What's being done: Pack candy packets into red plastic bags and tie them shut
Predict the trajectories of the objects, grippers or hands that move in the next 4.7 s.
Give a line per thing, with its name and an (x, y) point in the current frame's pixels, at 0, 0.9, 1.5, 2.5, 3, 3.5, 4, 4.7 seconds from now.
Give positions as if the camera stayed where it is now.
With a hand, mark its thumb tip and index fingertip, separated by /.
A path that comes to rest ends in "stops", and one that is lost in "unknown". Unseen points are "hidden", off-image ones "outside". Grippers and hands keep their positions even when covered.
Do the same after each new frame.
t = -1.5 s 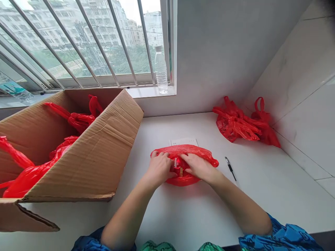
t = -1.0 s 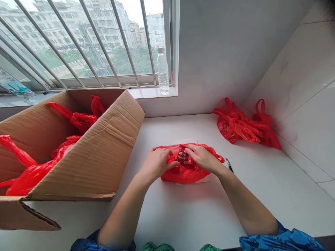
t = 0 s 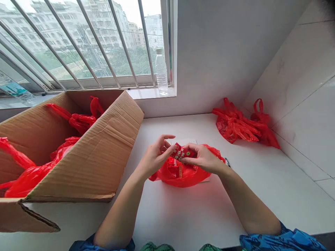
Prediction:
red plastic bag with candy: (184, 172) (184, 172) (183, 168) (185, 169) (190, 165) (187, 170) (184, 166) (183, 160)
dark red candy packet with green dots: (181, 153) (181, 157) (186, 158) hidden hidden hidden hidden hidden
left hand: (177, 147)/(176, 142) (173, 148)/(170, 154) (163, 167)/(163, 148) (160, 178)/(164, 158) (154, 142)/(150, 123) (158, 168)/(154, 133) (163, 176)/(161, 142) (162, 171)/(161, 142)
right hand: (182, 160)/(180, 156) (187, 160)/(181, 160) (193, 154)/(193, 154) (212, 158)/(224, 165) (227, 132)/(229, 135) (233, 147)/(235, 139) unknown

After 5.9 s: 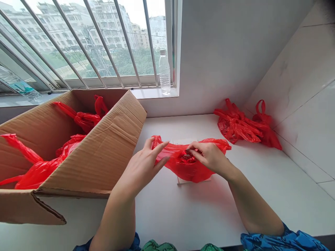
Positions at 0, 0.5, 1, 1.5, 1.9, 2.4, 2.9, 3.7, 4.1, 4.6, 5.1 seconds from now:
red plastic bag with candy: (188, 164) (190, 169) stops
red and white candy packet: (187, 155) (187, 149) (184, 149) (184, 152) (184, 151) (184, 143) (186, 145) (188, 148) (188, 148) stops
left hand: (168, 156)/(168, 143) (180, 159)/(178, 152) (183, 152)/(182, 157) (178, 144)/(172, 156) (178, 143)/(172, 155) (181, 147)/(178, 152) (181, 149)/(177, 154) (178, 147)/(172, 153) (178, 146)/(174, 153) (180, 147)/(175, 156) (182, 152)/(173, 159)
right hand: (193, 150)/(189, 155) (194, 142)/(193, 145) (186, 151)/(186, 147) (187, 148)/(190, 151) (188, 144)/(193, 150) (188, 146)/(185, 150) (190, 150)/(186, 153) (189, 147)/(189, 148) (190, 146)/(191, 148) (188, 145)/(188, 143) (189, 145)/(189, 140)

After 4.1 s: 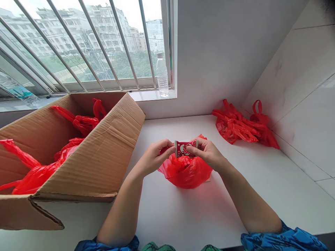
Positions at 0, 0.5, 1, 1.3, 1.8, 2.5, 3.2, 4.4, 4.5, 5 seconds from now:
red and white candy packet: (186, 149) (188, 150) (188, 149) (188, 150) (187, 151) (187, 151) (187, 151) (184, 151) (184, 151) (188, 157)
left hand: (176, 148)/(172, 155) (177, 149)/(173, 158) (179, 154)/(171, 161) (178, 153)/(171, 161) (178, 152)/(173, 160) (177, 151)/(173, 161) (176, 151)/(172, 161) (174, 153)/(171, 157) (173, 155)/(172, 156) (181, 160)/(182, 154)
right hand: (187, 148)/(189, 150) (185, 147)/(186, 144) (186, 146)/(187, 142) (186, 146)/(185, 142) (186, 146)/(183, 146) (186, 146)/(182, 147) (189, 142)/(182, 145) (185, 153)/(183, 142) (184, 156)/(183, 147) (188, 160)/(187, 153)

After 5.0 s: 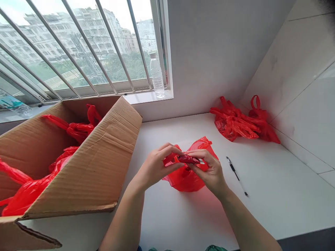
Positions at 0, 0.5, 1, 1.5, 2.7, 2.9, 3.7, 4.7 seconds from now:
red and white candy packet: (189, 160) (189, 159) (188, 158) (186, 154) (187, 156) (192, 155) (191, 163) (191, 166)
left hand: (182, 163)/(182, 158) (183, 164)/(177, 159) (183, 162)/(172, 167) (180, 157)/(171, 163) (184, 159)/(183, 157) (178, 156)/(179, 150) (170, 160)/(171, 140) (177, 166)/(178, 146)
right hand: (190, 163)/(188, 156) (191, 163)/(189, 158) (193, 165)/(189, 163) (199, 155)/(194, 146) (188, 162)/(188, 156) (196, 160)/(194, 154) (200, 160)/(194, 159) (203, 172)/(197, 162)

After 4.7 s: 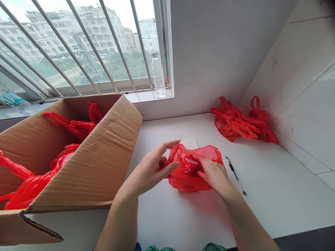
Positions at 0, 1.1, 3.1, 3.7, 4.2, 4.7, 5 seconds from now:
red plastic bag with candy: (191, 171) (191, 170) (188, 177) (195, 168) (208, 180) (183, 168) (171, 173)
dark red candy packet with gold lettering: hidden (192, 153) (190, 163) hidden hidden hidden hidden
left hand: (177, 164)/(179, 144) (175, 156)/(178, 145) (172, 161)/(176, 149) (170, 156)/(165, 144) (156, 147)/(157, 146) (153, 145)/(155, 128) (165, 146)/(185, 147)
right hand: (202, 171)/(197, 161) (197, 160)/(196, 150) (201, 162)/(198, 157) (236, 157)/(238, 154) (242, 135)/(232, 134) (206, 131)/(204, 128) (171, 156)/(171, 138)

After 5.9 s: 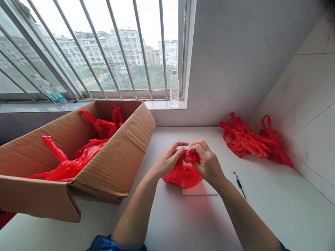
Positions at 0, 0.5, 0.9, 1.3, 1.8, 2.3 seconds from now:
left hand: (186, 148)/(189, 146) (180, 145)/(183, 143) (170, 143)/(171, 139) (173, 159)/(175, 159) (177, 169)/(178, 160) (177, 169)/(179, 160)
right hand: (190, 155)/(188, 154) (195, 165)/(189, 165) (209, 190)/(202, 188) (194, 190)/(193, 160) (178, 171)/(178, 157) (178, 172)/(177, 160)

